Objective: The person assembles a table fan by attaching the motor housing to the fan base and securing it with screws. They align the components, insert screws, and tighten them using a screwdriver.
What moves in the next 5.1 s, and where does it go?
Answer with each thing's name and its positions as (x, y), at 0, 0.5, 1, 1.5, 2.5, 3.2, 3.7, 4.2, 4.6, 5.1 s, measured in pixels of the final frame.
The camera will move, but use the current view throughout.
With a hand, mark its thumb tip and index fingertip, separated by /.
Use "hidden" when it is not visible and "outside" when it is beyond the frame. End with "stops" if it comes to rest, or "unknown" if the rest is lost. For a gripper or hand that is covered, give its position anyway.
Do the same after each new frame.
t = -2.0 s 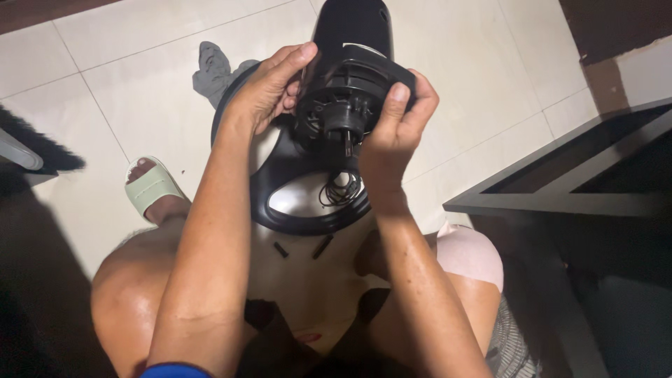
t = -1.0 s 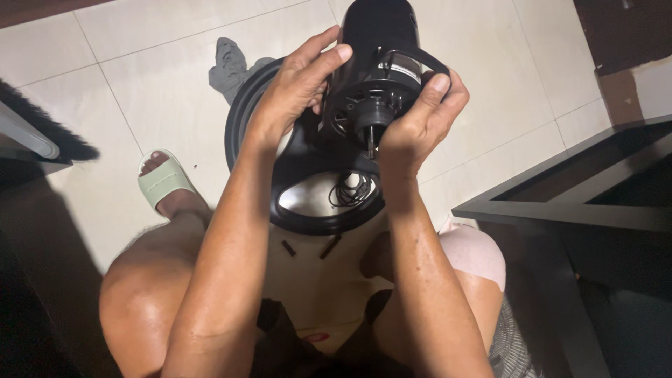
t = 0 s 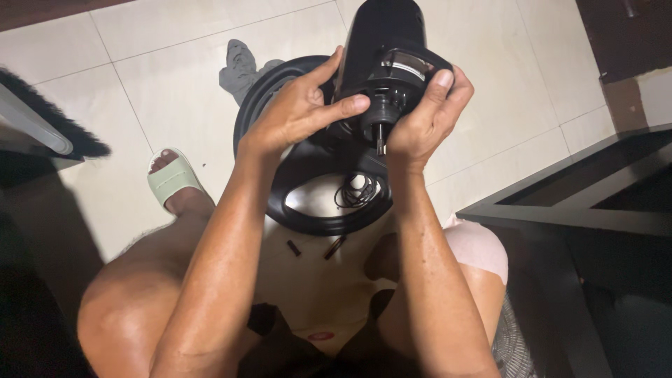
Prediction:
black fan motor housing: (383, 40) (379, 36) (380, 26) (377, 30) (375, 21) (368, 19) (368, 18) (363, 17) (364, 19) (364, 25)
black motor front cover with handle: (383, 100) (394, 98) (398, 102) (388, 98) (371, 90) (371, 92) (368, 91) (365, 91) (368, 91) (359, 89)
left hand: (365, 107)/(336, 52) (367, 101)/(333, 53) (370, 105)/(330, 49) (364, 101)/(327, 56) (402, 126)/(321, 54) (398, 120)/(319, 63) (389, 121)/(316, 60) (391, 116)/(312, 66) (394, 115)/(320, 61) (381, 118)/(313, 64)
right hand: (450, 77)/(443, 64) (459, 17)/(428, 36) (406, 4)/outside outside/(388, 4) outside outside outside outside (410, 2)/(377, 2) (396, 112)/(399, 56)

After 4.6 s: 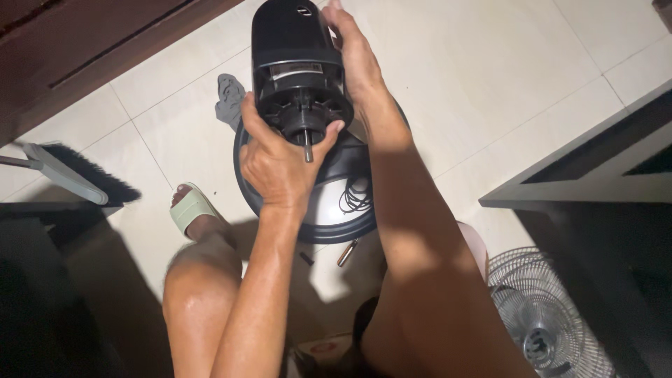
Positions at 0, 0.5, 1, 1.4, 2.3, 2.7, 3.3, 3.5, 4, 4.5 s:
black fan motor housing: (292, 37) (284, 46) (291, 43) (298, 38) (320, 55) (304, 54) (299, 53) (295, 52) (303, 57) (299, 52)
black motor front cover with handle: (303, 108) (299, 107) (301, 97) (312, 97) (326, 105) (327, 105) (324, 124) (325, 122) (321, 124) (318, 125)
left hand: (341, 124)/(242, 94) (330, 129)/(238, 97) (307, 137)/(241, 83) (293, 131)/(254, 75) (297, 127)/(276, 71) (298, 126)/(274, 83) (292, 137)/(266, 94) (291, 139)/(257, 91) (291, 159)/(268, 143) (306, 167)/(266, 131)
right hand: (339, 5)/(316, 10) (343, 121)/(337, 63) (341, 113)/(337, 59) (350, 112)/(347, 63) (336, 134)/(370, 58) (376, 100)/(354, 57) (333, 38)/(331, 22) (311, 35)/(297, 44) (304, 46)/(304, 56) (311, 43)/(320, 35)

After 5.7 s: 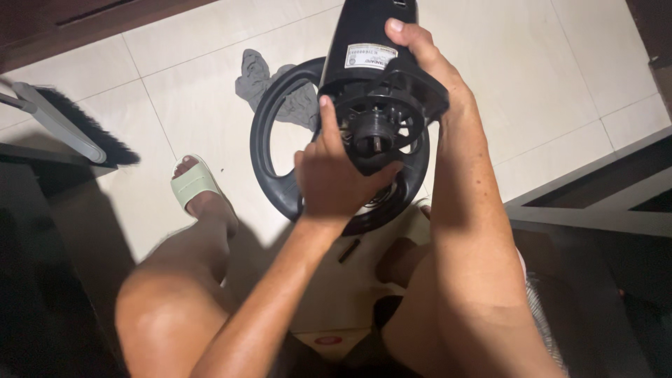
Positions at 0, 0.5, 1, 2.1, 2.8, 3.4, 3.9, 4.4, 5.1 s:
black fan motor housing: (373, 42) (367, 32) (368, 34) (369, 28) (368, 28) (365, 26) (363, 30) (362, 31) (369, 25)
black motor front cover with handle: (383, 121) (387, 109) (368, 109) (362, 100) (365, 97) (358, 96) (366, 99) (367, 98) (361, 92)
left hand: (404, 167)/(321, 98) (419, 140)/(319, 90) (412, 136)/(312, 90) (405, 129)/(308, 90) (398, 134)/(304, 88) (399, 131)/(302, 86) (397, 130)/(305, 90) (399, 127)/(304, 87) (395, 129)/(298, 79)
right hand: (395, 27)/(368, 37) (390, 23)/(379, 20) (382, 27)/(385, 28) (386, 18)/(382, 18) (392, 22)/(381, 26) (392, 22)/(369, 46) (397, 30)/(371, 51) (400, 26)/(368, 56) (397, 24)/(365, 44)

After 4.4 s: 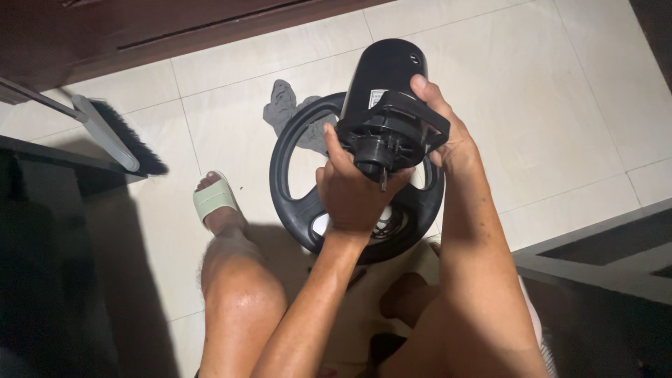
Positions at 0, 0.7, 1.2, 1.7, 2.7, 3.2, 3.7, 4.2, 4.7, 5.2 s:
black motor front cover with handle: (386, 141) (381, 135) (378, 138) (399, 155) (379, 148) (386, 148) (384, 146) (379, 145) stops
right hand: (422, 77)/(391, 100) (420, 77)/(389, 89) (420, 79)/(406, 82) (413, 72)/(392, 75) (421, 85)/(394, 88) (422, 82)/(385, 92) (425, 80)/(386, 94) (422, 80)/(381, 96) (418, 81)/(383, 86) (417, 79)/(386, 89)

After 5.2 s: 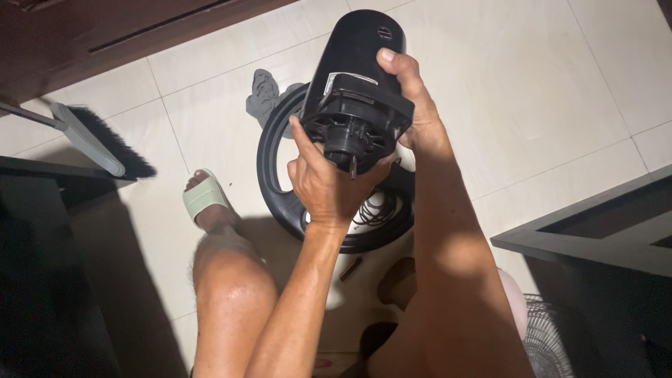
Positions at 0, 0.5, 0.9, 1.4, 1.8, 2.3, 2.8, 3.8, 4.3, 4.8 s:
black fan motor housing: (360, 55) (360, 54) (358, 51) (352, 55) (356, 52) (358, 55) (360, 54) (364, 57) (360, 88) (357, 111)
black motor front cover with handle: (352, 128) (354, 127) (353, 126) (350, 128) (358, 129) (352, 129) (351, 131) (362, 127) (362, 118) (358, 136)
left hand: (392, 155)/(292, 115) (394, 155)/(292, 118) (395, 154)/(292, 118) (395, 150)/(292, 118) (396, 148)/(292, 117) (389, 150)/(295, 124) (381, 148)/(302, 118) (383, 148)/(313, 110) (381, 149)/(304, 93) (336, 153)/(315, 121)
right hand: (389, 51)/(359, 65) (393, 52)/(358, 63) (402, 56)/(368, 81) (391, 46)/(357, 70) (394, 51)/(364, 70) (372, 60)/(382, 32) (372, 62)/(386, 34) (392, 48)/(390, 31) (420, 62)/(409, 68) (415, 72)/(408, 77)

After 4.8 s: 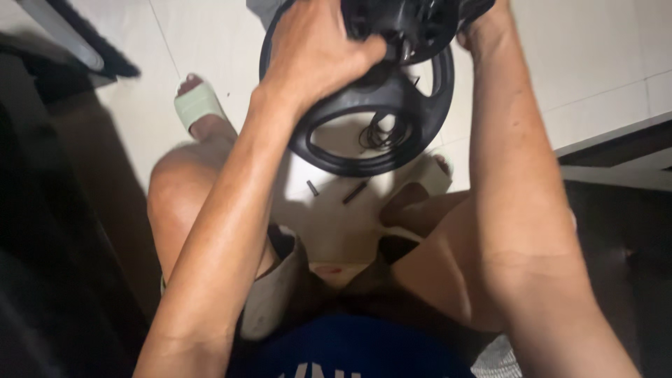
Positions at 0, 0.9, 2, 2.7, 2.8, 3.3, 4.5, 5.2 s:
black fan motor housing: (394, 5) outside outside outside outside outside outside outside
black motor front cover with handle: (407, 21) (421, 28) (430, 19) (418, 17) (411, 19) (413, 39) (398, 38) (386, 29)
small black cylindrical knob: (312, 188) (312, 188) hidden hidden (511, 40) outside outside outside
left hand: (379, 41)/outside outside (395, 35)/outside (384, 20)/outside (380, 20)/outside (378, 47)/outside (371, 42)/outside (365, 33)/outside
right hand: outside outside (311, 164)/(317, 166) (448, 127)/(438, 128) (527, 43)/(506, 49) outside outside outside

